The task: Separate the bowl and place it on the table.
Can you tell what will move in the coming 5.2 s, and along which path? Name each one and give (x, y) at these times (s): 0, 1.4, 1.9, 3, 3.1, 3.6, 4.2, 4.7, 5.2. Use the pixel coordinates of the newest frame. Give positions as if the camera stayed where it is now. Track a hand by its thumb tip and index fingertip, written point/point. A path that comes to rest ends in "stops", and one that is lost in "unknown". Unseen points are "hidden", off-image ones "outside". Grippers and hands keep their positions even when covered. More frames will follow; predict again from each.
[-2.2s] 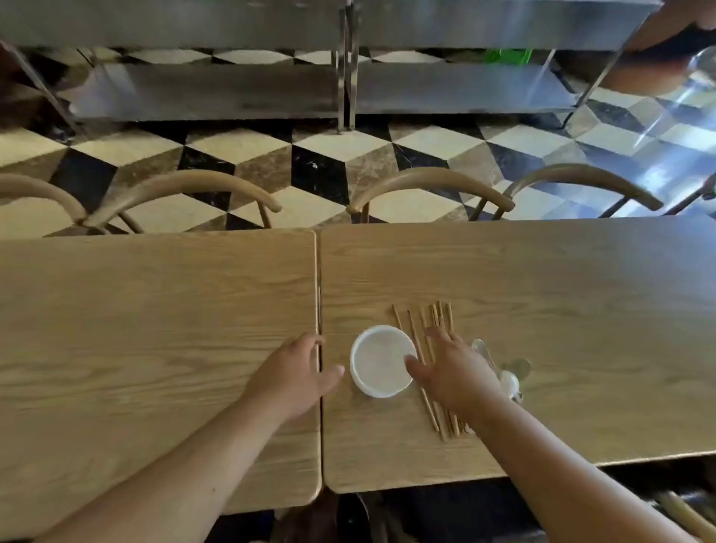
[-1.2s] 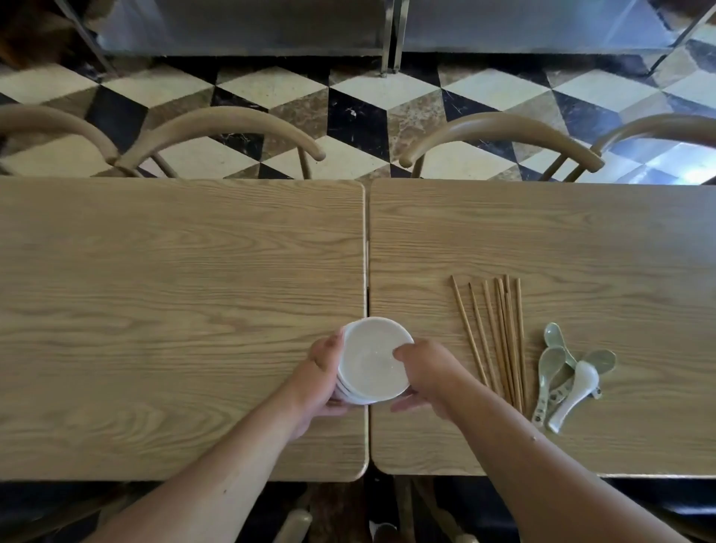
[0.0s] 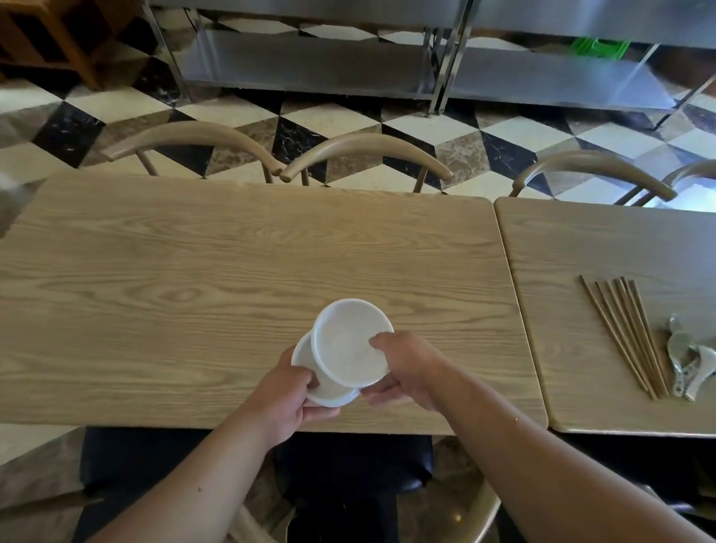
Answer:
white bowl: (352, 341) (382, 336) stops
white bowl: (319, 375) (113, 362) outside (117, 328) (106, 325) stops
left hand: (313, 386)/(320, 346) (73, 388)/(93, 345) outside outside outside outside outside outside outside
right hand: (373, 344)/(372, 350) (110, 352)/(127, 337) outside (120, 336)/(141, 321) (105, 323)/(145, 310) outside outside outside outside

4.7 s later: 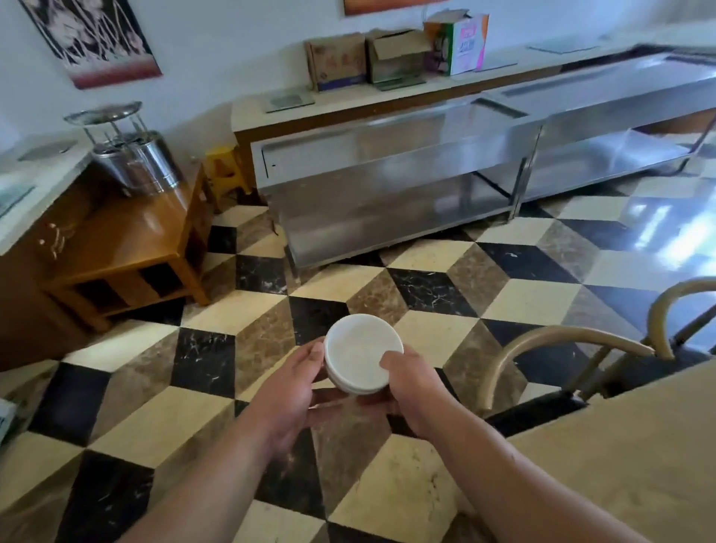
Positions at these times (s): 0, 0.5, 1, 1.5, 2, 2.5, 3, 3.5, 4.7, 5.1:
white bowl: (364, 353) (428, 261) (528, 249) (643, 245) (709, 260) (682, 408) (666, 460) (657, 467) stops
white bowl: hidden (399, 270) (506, 243) (614, 227) (687, 226) (712, 322) outside outside outside outside
left hand: (320, 344)/(334, 342) (393, 236)/(405, 243) (511, 225)/(522, 224) (629, 224)/(638, 228) (674, 236)/(710, 241) (702, 316)/outside outside outside outside outside
right hand: (384, 359)/(383, 350) (443, 267)/(449, 269) (548, 254)/(549, 258) (667, 249)/(658, 254) (709, 254)/(698, 258) (659, 397)/(681, 412) (637, 443)/(662, 465) outside outside outside

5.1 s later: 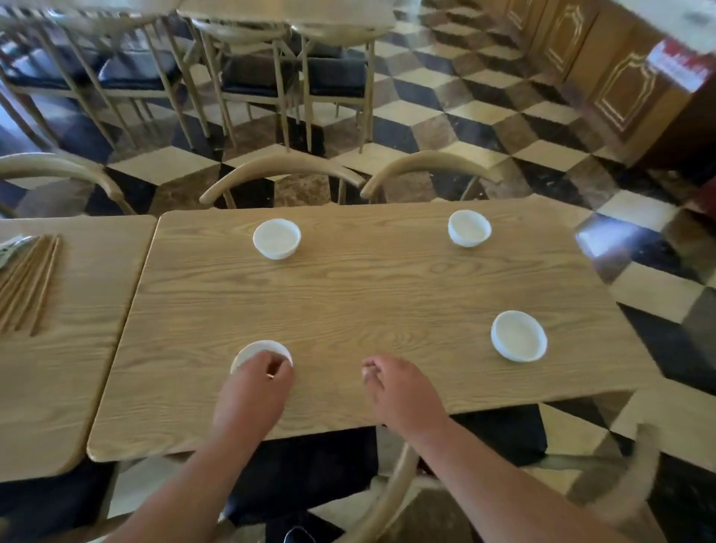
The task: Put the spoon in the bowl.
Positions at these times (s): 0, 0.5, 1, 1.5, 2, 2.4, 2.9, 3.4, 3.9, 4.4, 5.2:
left hand: (284, 364)/(287, 372) outside outside outside outside outside outside outside outside outside (165, 14)/(151, 36)
right hand: (367, 365)/(364, 366) outside outside outside outside outside outside outside outside outside outside

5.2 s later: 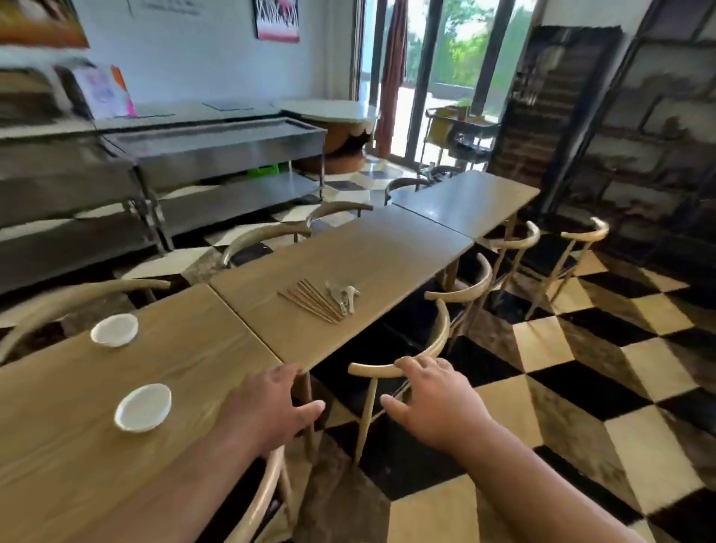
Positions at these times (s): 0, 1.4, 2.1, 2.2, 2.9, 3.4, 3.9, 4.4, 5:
white ceramic spoon: (350, 297) (351, 280) (332, 262) (319, 261) (119, 366) (144, 367) (148, 373) outside outside
gray-green ceramic spoon: hidden (350, 284) (315, 270) (300, 270) (91, 382) (135, 395) (144, 404) stops
pale green glossy spoon: hidden (333, 283) (312, 277) (294, 276) (75, 372) (68, 411) (70, 404) outside outside
gray-green ceramic spoon: hidden (341, 293) (308, 283) (289, 283) (86, 401) (63, 435) (65, 427) outside outside
left hand: (323, 399)/(301, 365) (348, 294)/(336, 298) (318, 287)/(323, 292) (299, 286)/(307, 291) (108, 392)/(129, 389) (89, 430)/(104, 436) (91, 421)/(105, 424) outside outside
right hand: (380, 392)/(397, 356) (348, 290)/(355, 293) (329, 275)/(331, 281) (317, 275)/(320, 280) (127, 383)/(130, 391) (157, 376)/(160, 378) (161, 375)/(169, 378) outside outside

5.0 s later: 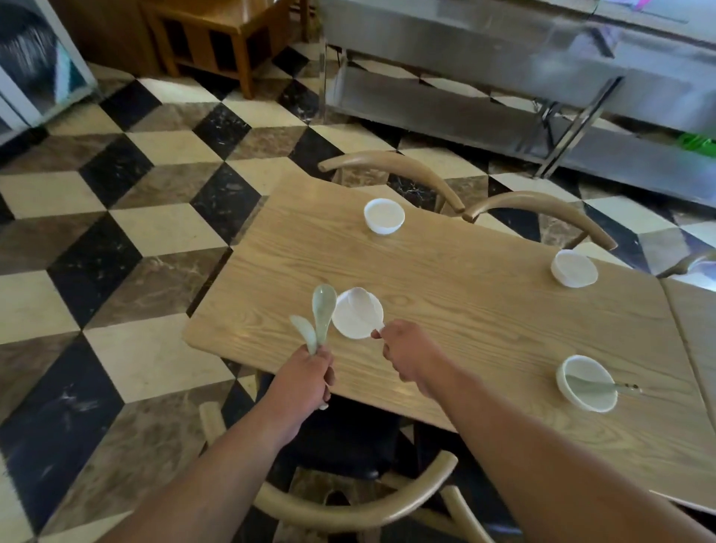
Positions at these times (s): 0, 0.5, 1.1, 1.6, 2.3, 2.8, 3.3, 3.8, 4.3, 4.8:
pale green glossy spoon: (323, 310) (318, 294) (251, 237) outside (75, 59) outside outside (425, 12) (503, 15) (472, 39)
gray-green ceramic spoon: (305, 333) (301, 310) (222, 249) outside (40, 42) outside outside outside (426, 10) (488, 34)
left hand: (324, 346)/(332, 367) (315, 325)/(316, 351) (242, 264)/(249, 285) outside (61, 53)/(85, 82) outside outside outside/(413, 22) (496, 2)/(475, 36) (480, 35)/(465, 39)
right hand: (390, 341)/(375, 336) (390, 317)/(389, 322) (251, 279)/(245, 294) outside (58, 68)/(48, 72) outside outside (423, 9)/(397, 10) outside/(471, 5) (471, 34)/(465, 48)

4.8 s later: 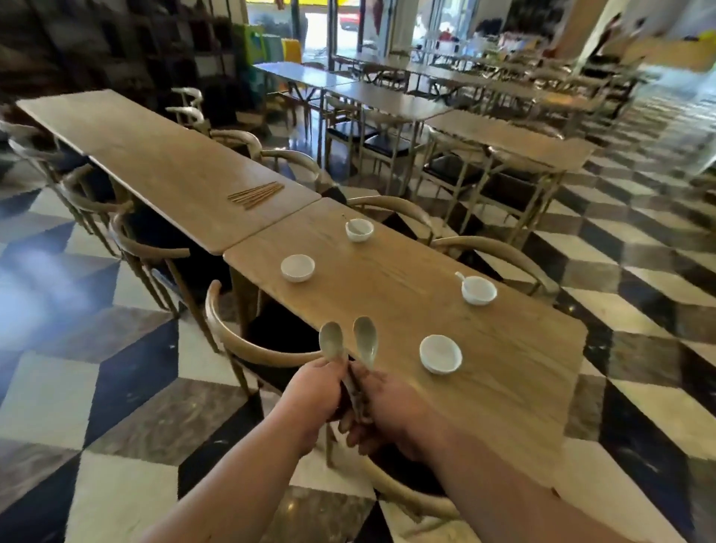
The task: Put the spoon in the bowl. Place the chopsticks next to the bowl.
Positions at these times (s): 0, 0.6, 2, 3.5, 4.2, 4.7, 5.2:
pale green glossy spoon: (366, 343) (461, 342) (450, 360) (450, 360) (450, 360) (450, 360) hidden
gray-green ceramic spoon: (332, 344) (411, 324) (312, 256) (309, 273) (309, 273) hidden hidden
left hand: (342, 351)/(362, 366) (413, 333)/(420, 340) (315, 254)/(316, 258) (308, 260)/(308, 269) (398, 303)/(442, 291) outside outside
right hand: (355, 359)/(338, 390) (469, 355)/(464, 364) (314, 258)/(309, 267) (323, 260)/(326, 272) (397, 293)/(455, 307) outside unknown

